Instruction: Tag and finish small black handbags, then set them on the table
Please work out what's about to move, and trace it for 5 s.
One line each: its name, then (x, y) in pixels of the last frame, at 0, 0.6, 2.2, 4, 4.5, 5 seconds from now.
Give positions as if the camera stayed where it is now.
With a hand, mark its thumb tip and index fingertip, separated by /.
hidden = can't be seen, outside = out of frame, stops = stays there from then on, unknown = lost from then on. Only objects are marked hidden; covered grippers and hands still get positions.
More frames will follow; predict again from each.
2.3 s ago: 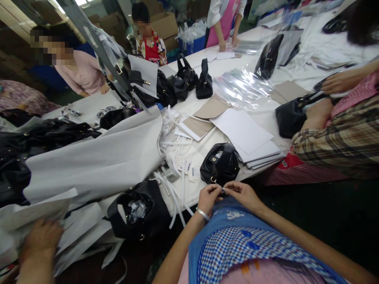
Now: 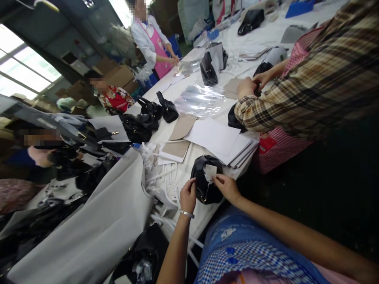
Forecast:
white paper hang tag: (210, 173) (207, 174) (201, 176) hidden hidden hidden
right hand: (213, 177)/(211, 179) (210, 177)/(211, 182) (203, 180)/(205, 184) (204, 172)/(205, 173) (201, 174)/(197, 173) (174, 178)/(176, 179)

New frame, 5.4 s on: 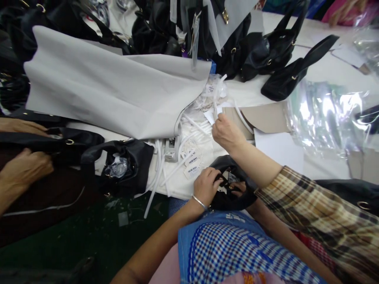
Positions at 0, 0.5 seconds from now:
right hand: (214, 130)/(214, 138) (228, 181)/(227, 181)

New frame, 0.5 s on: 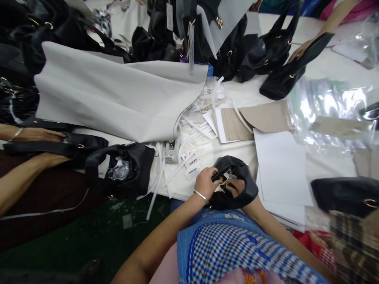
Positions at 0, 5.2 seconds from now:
right hand: (228, 182)/(226, 182) (239, 185)/(238, 186)

